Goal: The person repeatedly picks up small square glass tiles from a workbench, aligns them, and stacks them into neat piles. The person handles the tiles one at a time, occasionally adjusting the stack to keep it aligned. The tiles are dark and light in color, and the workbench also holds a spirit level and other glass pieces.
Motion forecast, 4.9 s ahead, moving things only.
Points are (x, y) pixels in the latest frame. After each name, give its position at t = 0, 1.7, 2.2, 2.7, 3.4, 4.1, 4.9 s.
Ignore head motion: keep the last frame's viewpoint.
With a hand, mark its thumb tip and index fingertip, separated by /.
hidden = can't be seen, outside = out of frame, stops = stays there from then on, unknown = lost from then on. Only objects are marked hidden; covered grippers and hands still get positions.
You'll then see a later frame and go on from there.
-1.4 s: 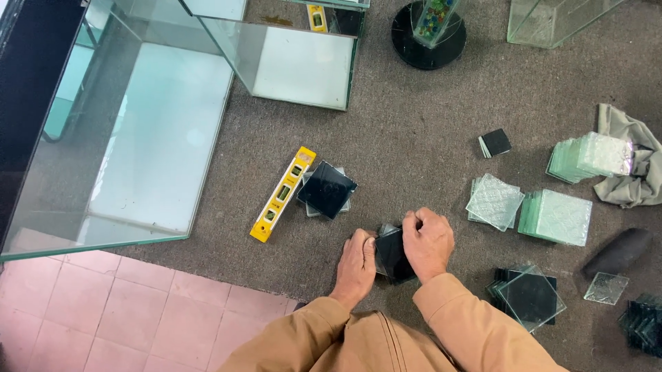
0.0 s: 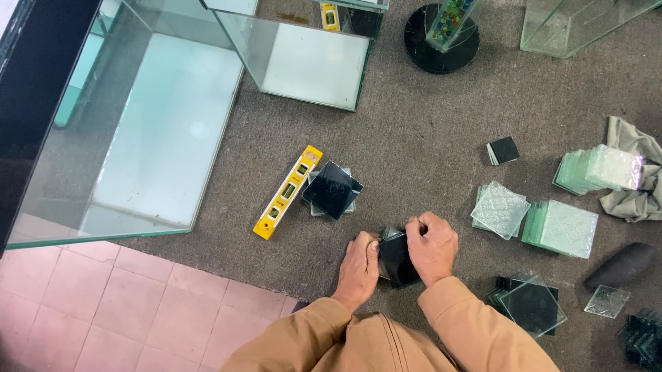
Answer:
stack of dark square glass tiles: (396, 258) hidden hidden hidden (387, 261) (393, 250) (425, 227)

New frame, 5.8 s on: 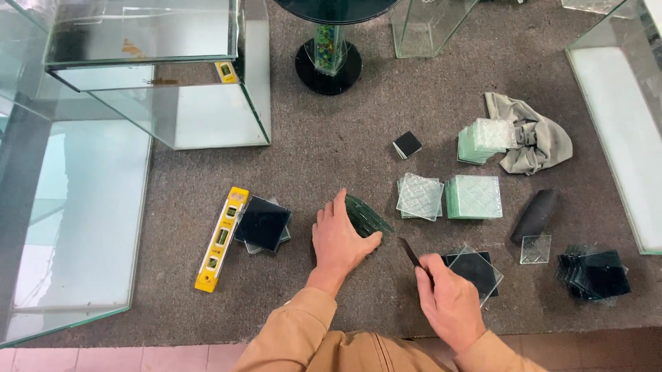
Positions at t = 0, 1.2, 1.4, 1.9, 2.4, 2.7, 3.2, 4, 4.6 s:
thin dark metal blade: (411, 254) hidden hidden hidden (365, 265) (365, 265) (374, 270) (386, 274) hidden
right hand: (418, 274)/(421, 272) (402, 230)/(380, 217) (402, 229)/(380, 214) (428, 240)/(420, 211) (414, 302)/(413, 309) (388, 281)/(382, 269) (385, 281)/(391, 273) (396, 287)/(404, 291) (399, 231)/(391, 222)

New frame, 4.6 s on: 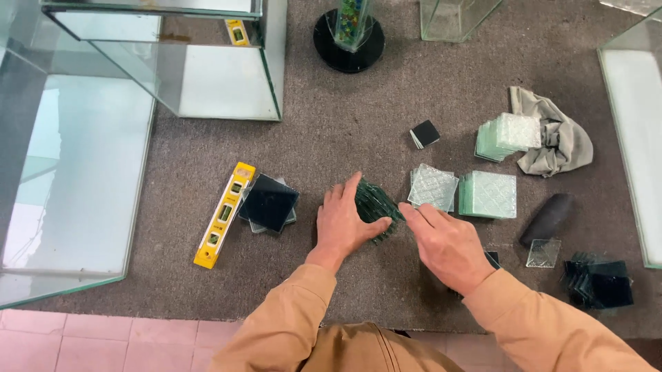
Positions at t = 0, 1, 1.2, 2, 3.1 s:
left hand: (390, 224)/(358, 175) (390, 223)/(359, 177) (392, 221)/(358, 176) (385, 216)/(360, 173) (381, 207)/(354, 168)
right hand: (413, 222)/(406, 212) (417, 215)/(396, 205) (416, 212)/(395, 201) (443, 242)/(437, 215) (414, 226)/(404, 212)

